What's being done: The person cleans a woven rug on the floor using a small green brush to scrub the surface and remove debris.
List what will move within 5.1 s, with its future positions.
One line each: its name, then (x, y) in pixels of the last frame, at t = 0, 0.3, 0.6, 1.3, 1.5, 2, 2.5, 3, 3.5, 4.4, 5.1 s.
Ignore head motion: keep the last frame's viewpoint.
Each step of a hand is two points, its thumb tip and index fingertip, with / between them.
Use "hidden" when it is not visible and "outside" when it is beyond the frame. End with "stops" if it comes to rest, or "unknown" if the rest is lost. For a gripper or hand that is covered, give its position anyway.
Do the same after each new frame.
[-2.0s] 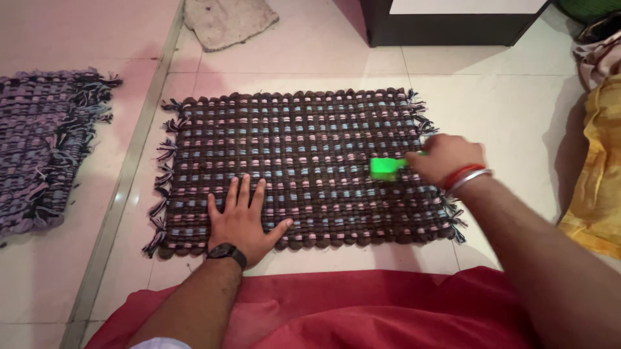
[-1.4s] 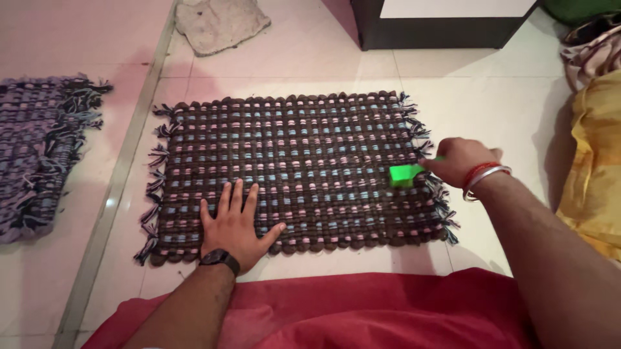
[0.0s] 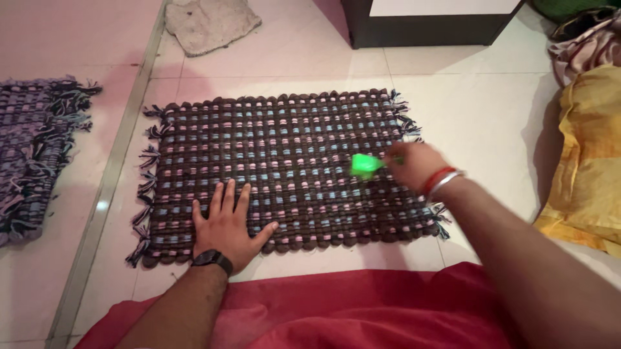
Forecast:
small green brush: (382, 163) (364, 197) (368, 177) (383, 203) (393, 198) (415, 209) (433, 218) (444, 215) (454, 215) (415, 166) (423, 185)
right hand: (385, 160)/(387, 157) (367, 196)/(364, 194) (373, 179)/(371, 176) (385, 203)/(381, 199) (396, 197)/(393, 193) (422, 205)/(414, 204) (439, 213)/(429, 213) (449, 209)/(443, 214) (456, 210)/(451, 215) (413, 165)/(423, 166) (413, 181)/(434, 184)

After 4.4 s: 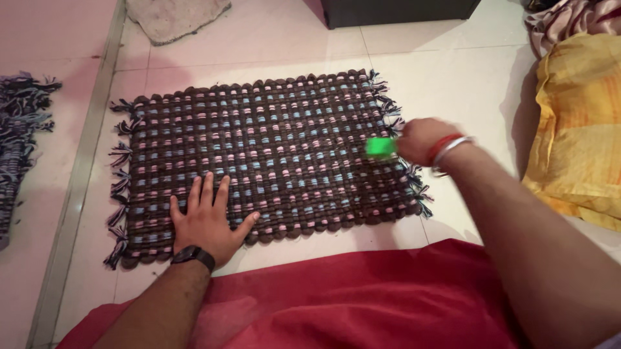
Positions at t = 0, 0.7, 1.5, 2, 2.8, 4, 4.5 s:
small green brush: (396, 145) (405, 165) (307, 190) (306, 172) (317, 160) (316, 158) (302, 171)
right hand: (394, 145)/(405, 146) (395, 161)/(415, 163) (306, 193)/(309, 190) (309, 179)/(308, 177) (323, 163)/(319, 155) (323, 161)/(320, 155) (309, 175)/(305, 166)

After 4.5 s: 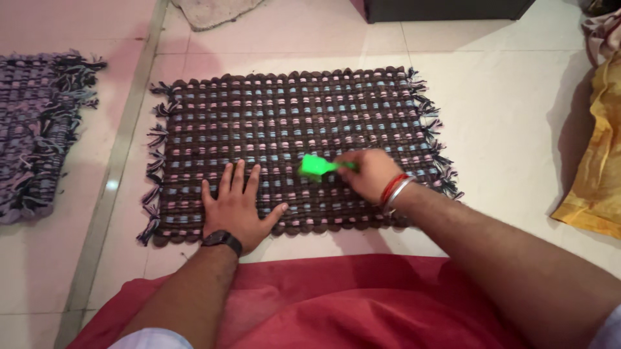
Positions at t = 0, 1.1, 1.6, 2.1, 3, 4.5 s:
small green brush: (333, 167) (338, 165) (346, 198) (348, 197) (351, 188) (351, 185)
left hand: (283, 207)/(255, 165) (284, 206)/(255, 164) (282, 206)/(253, 163) (325, 210)/(334, 187) (322, 173)/(326, 166) (310, 170)/(314, 161)
right hand: (340, 171)/(336, 162) (347, 163)/(343, 160) (348, 196)/(347, 209) (349, 193)/(347, 209) (353, 186)/(350, 202) (349, 183)/(346, 197)

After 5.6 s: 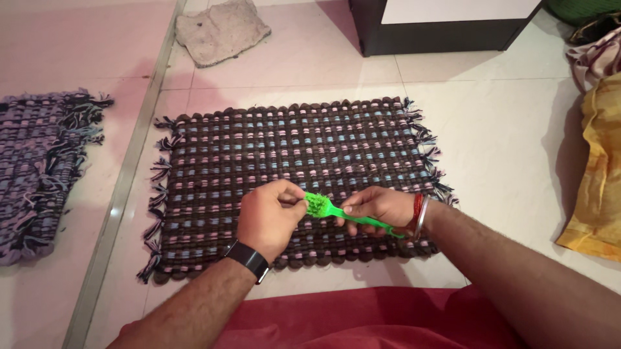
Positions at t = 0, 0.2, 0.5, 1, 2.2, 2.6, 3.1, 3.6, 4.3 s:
left hand: (304, 203)/(302, 197) (301, 202)/(303, 197) (297, 198)/(299, 194) (308, 202)/(312, 192) (310, 206)/(311, 197) (308, 204)/(311, 199) (313, 210)/(316, 204) (306, 207)/(308, 203) (285, 207)/(294, 206)

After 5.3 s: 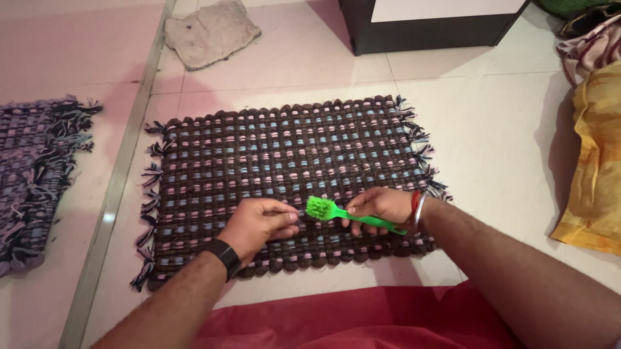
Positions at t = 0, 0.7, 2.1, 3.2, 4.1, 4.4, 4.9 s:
small green brush: (350, 215) (343, 217) (344, 206) (335, 205) (336, 207) (341, 219) (410, 226)
small dark lint clump: hidden hidden hidden (272, 203) hidden hidden (80, 268)
left hand: (291, 216)/(296, 214) (290, 213)/(296, 210) (287, 202)/(293, 197) (268, 193)/(278, 197) (279, 198)/(284, 195) (238, 198)/(247, 199) (72, 264)/(83, 264)
right hand: (349, 212)/(346, 225) (343, 213)/(338, 225) (354, 206)/(340, 205) (342, 203)/(333, 204) (341, 206)/(331, 210) (348, 218)/(340, 221) (417, 227)/(415, 229)

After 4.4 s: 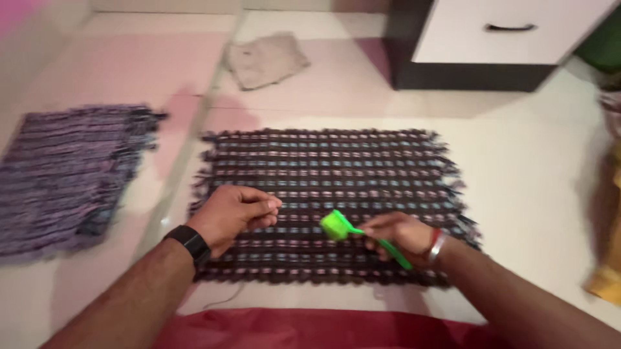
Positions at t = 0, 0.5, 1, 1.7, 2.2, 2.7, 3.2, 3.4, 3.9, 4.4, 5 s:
small green brush: (362, 233) (427, 248) (423, 235) (358, 233) (319, 260) (335, 251) (376, 202) (333, 225) (321, 227) (324, 225) (338, 208)
small dark lint clump: hidden (121, 256) (83, 264) (83, 264) (83, 264) hidden hidden hidden hidden hidden hidden
left hand: (270, 203)/(276, 205) (115, 251)/(124, 253) (42, 276)/(52, 266) outside (273, 296)/(263, 239) (288, 280)/(269, 230) (308, 270)/(289, 221) (308, 268)/(289, 220) (308, 268)/(278, 217) stops
right hand: (369, 232)/(360, 234) (435, 250)/(432, 251) (423, 240)/(422, 243) (363, 233)/(359, 235) (323, 264)/(323, 259) (340, 255)/(339, 248) (380, 211)/(376, 196) (342, 234)/(337, 222) (338, 241)/(330, 227) (343, 239)/(335, 228) (358, 220)/(357, 212)

